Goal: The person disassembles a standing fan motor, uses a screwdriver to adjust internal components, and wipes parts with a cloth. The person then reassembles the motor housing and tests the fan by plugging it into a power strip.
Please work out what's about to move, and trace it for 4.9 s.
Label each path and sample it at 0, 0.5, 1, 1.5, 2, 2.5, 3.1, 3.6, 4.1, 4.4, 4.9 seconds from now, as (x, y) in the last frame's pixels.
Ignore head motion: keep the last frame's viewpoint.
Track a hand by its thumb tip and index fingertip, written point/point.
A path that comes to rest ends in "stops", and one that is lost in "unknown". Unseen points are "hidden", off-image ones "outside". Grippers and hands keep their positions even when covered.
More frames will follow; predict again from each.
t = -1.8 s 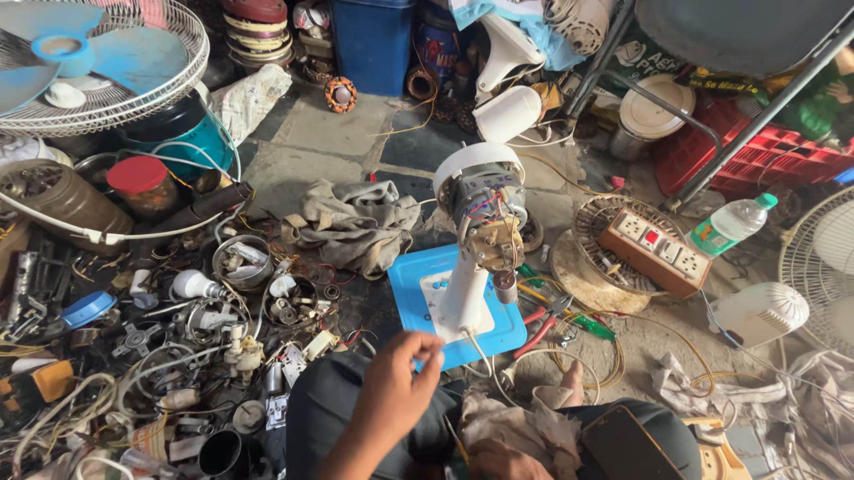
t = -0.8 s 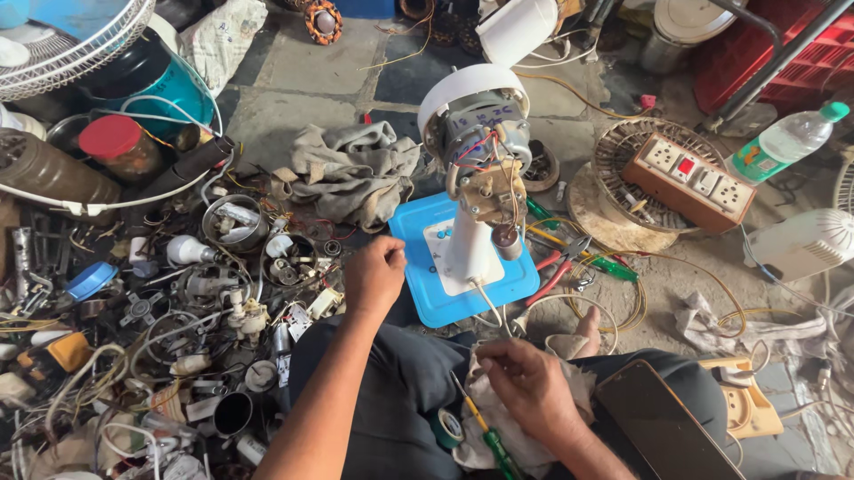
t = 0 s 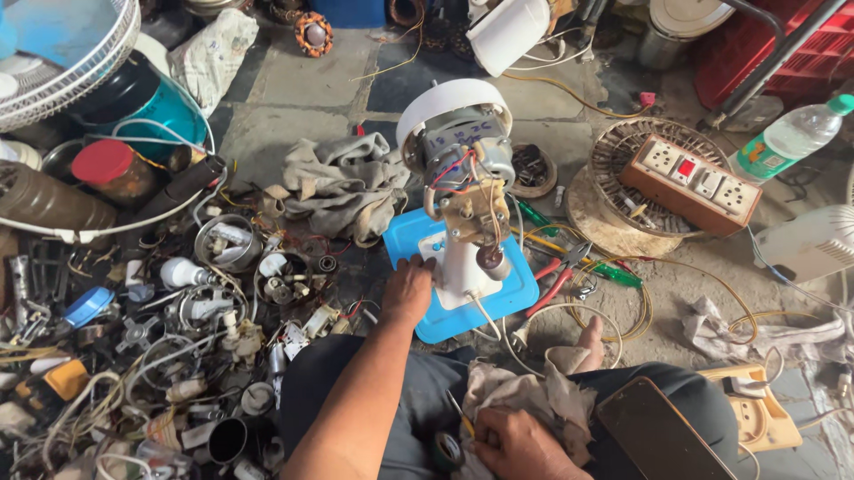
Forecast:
green electrical tape roll: (447, 449) (447, 449) (447, 449) (447, 449) (447, 449) (447, 449) (447, 449) (447, 449) (450, 439) (483, 361) (483, 354)
left hand: (426, 275)/(429, 262) (428, 286)/(413, 275) (437, 283)/(424, 274) (442, 283)/(429, 271) (438, 282)/(428, 272) (411, 272)/(401, 275) (458, 301)/(452, 301) (423, 262)/(424, 255) (422, 338)/(427, 328) (504, 394)/(486, 322) (488, 362)/(482, 330)
right hand: (476, 451)/(484, 440) (467, 449)/(479, 443) (478, 292)/(513, 246) (526, 302)/(530, 283) (497, 331)/(501, 315) (493, 332)/(496, 317) (483, 333)/(489, 316) (504, 479)/(498, 457) (471, 457)/(467, 434) (517, 383)/(501, 367) (507, 376)/(508, 360)

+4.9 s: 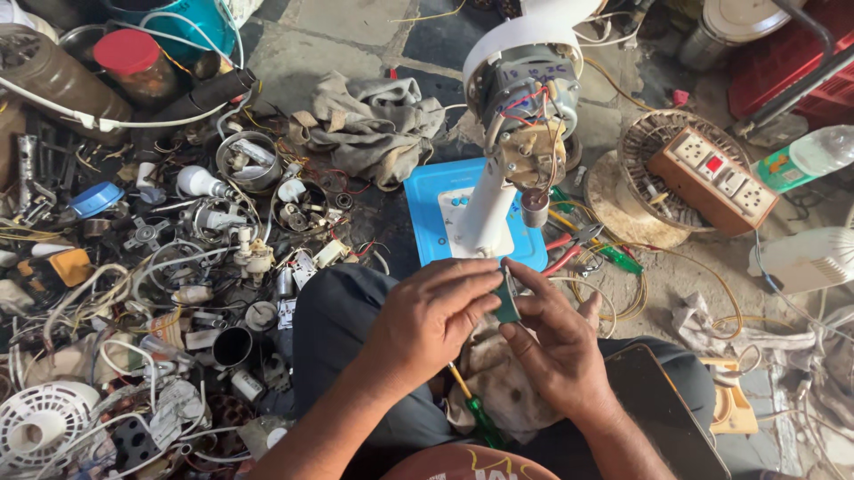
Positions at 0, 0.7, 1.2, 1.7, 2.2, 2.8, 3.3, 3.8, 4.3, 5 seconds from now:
table fan with exposed motor and blue base: (510, 153) (510, 153) (510, 153) (510, 153) (505, 163) (510, 166) (507, 168) (507, 173) stops
green electrical tape roll: (506, 292) (507, 282) (441, 234) hidden hidden hidden hidden hidden hidden hidden
short strip of green tape: hidden (482, 252) (426, 216) (484, 193) (579, 123) (525, 95) (529, 102) (526, 90) (518, 89) (516, 90)
left hand: (497, 309)/(498, 278) (451, 237)/(469, 265) (440, 223)/(434, 228) (475, 215)/(470, 115) (520, 93)/(508, 89) (519, 112)/(518, 92) (519, 107)/(520, 122) (532, 98)/(524, 100) (511, 107)/(512, 122) (513, 112)/(521, 106)
right hand: (505, 330)/(508, 316) (520, 290)/(509, 283) (444, 235)/(437, 238) (495, 315)/(502, 268) (598, 124)/(588, 141) (540, 105)/(537, 98) (547, 123)/(543, 103) (542, 106)/(546, 85) (532, 112)/(541, 96) (535, 109)/(541, 93)

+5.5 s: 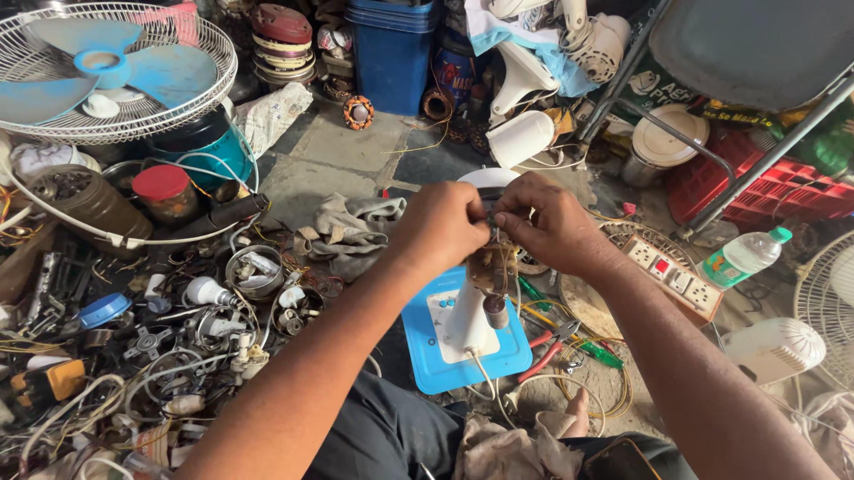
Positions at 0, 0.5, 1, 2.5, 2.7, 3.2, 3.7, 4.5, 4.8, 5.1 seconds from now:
table fan with exposed motor and blue base: (483, 277) (479, 278) (474, 277) (450, 269) (452, 276) (448, 299) (445, 286) (455, 271) stops
short strip of green tape: (488, 213) (483, 214) hidden (468, 228) stops
left hand: (486, 227)/(475, 221) (484, 226)/(484, 198) (468, 218)/(460, 215) (422, 345)/(414, 334) (426, 347)/(415, 336) (405, 352)/(405, 351) (422, 350)/(423, 348) (427, 277)/(450, 280) (444, 287)/(455, 284) (433, 303)/(441, 289)
right hand: (502, 223)/(507, 211) (494, 223)/(498, 211) (565, 250)/(561, 244) (481, 354)/(470, 352) (480, 374)/(471, 369) (420, 357)/(419, 346) (452, 369)/(446, 366) (472, 292)/(463, 291) (468, 293)/(458, 289) (463, 303)/(452, 299)

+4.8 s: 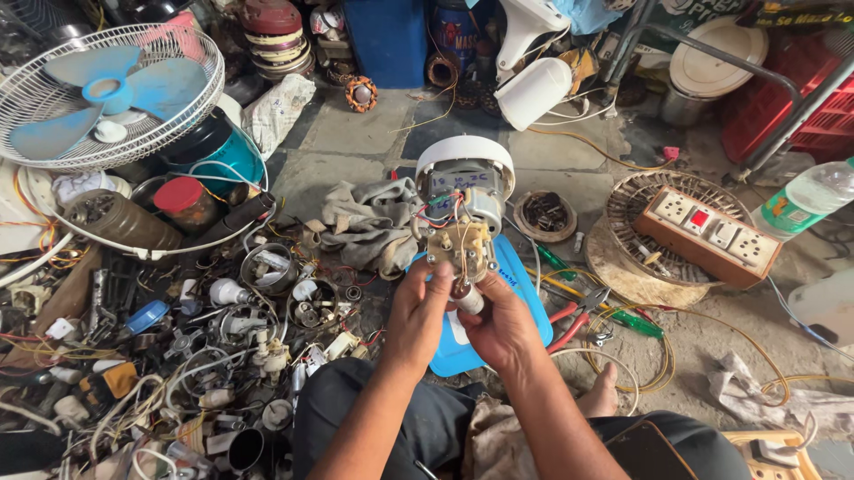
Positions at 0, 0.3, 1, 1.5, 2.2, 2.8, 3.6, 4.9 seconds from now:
table fan with exposed motor and blue base: (463, 248) (466, 246) (467, 249) (471, 250) (465, 250) (473, 236) (473, 231) (384, 230)
left hand: (443, 268)/(460, 263) (441, 284)/(450, 269) (458, 290)/(433, 258) (475, 274)/(477, 228) (476, 282)/(470, 238) (512, 249)/(514, 218) (500, 251)/(514, 215) (363, 189)/(316, 144)
right hand: (481, 269)/(471, 266) (479, 280)/(468, 277) (490, 284)/(478, 278) (499, 289)/(483, 280) (503, 260)/(491, 262) (532, 245)/(525, 249) (530, 251)/(517, 245) (415, 216)/(408, 206)

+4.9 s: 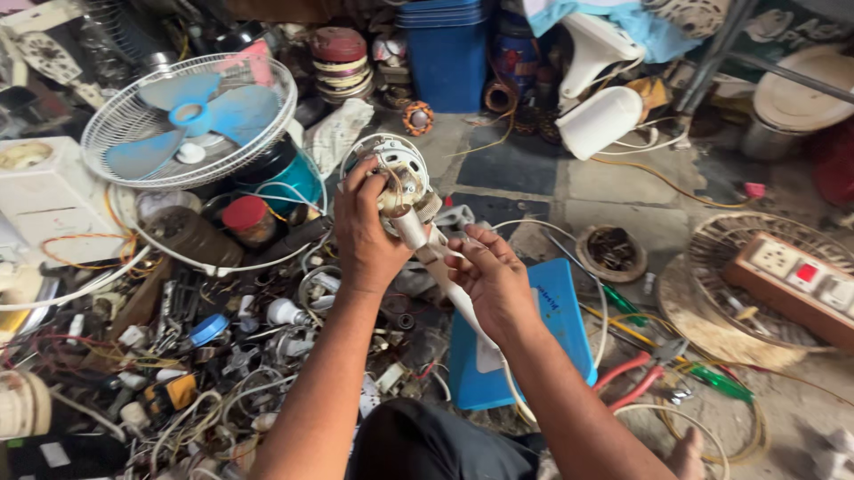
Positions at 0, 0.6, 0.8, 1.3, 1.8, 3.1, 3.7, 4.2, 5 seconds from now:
table fan with exposed motor and blue base: (444, 263) (429, 269) (429, 270) (436, 268) (464, 283) (451, 277) stops
green and yellow screwdriver: outside outside outside outside outside (470, 289) (470, 287) (481, 296) (477, 287)
left hand: (424, 219)/(385, 175) (408, 229)/(367, 195) (411, 227)/(365, 198) (427, 228)/(375, 199) (420, 222)/(370, 174) (431, 236)/(386, 193) (428, 236)/(381, 193) (435, 233)/(390, 193) (433, 228)/(388, 186)
right hand: (473, 247)/(466, 236) (427, 255)/(429, 238) (427, 254)/(428, 237) (442, 248)/(428, 253) outside (473, 326)/(474, 294) (469, 321)/(484, 300) (497, 311)/(483, 310) (495, 306)/(474, 322)

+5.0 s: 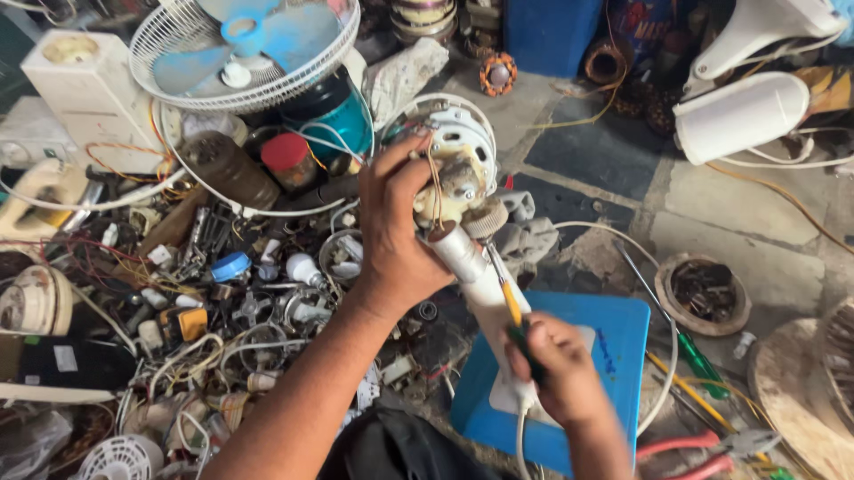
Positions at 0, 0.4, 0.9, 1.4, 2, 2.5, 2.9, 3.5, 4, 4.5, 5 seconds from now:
left hand: (479, 221)/(431, 161) (476, 230)/(427, 170) (482, 235)/(437, 170) (473, 238)/(421, 175) (474, 240)/(418, 177) (476, 237)/(421, 177) (477, 241)/(416, 179) (468, 243)/(409, 183) stops
right hand: (533, 325)/(504, 333) (538, 338)/(503, 355) (512, 347)/(514, 333) (528, 340)/(546, 324) (533, 336)/(519, 338) (522, 343)/(540, 326) (525, 345)/(542, 327) (535, 341)/(498, 358) (509, 344)/(523, 339) (519, 338)/(532, 324) (534, 332)/(504, 350)

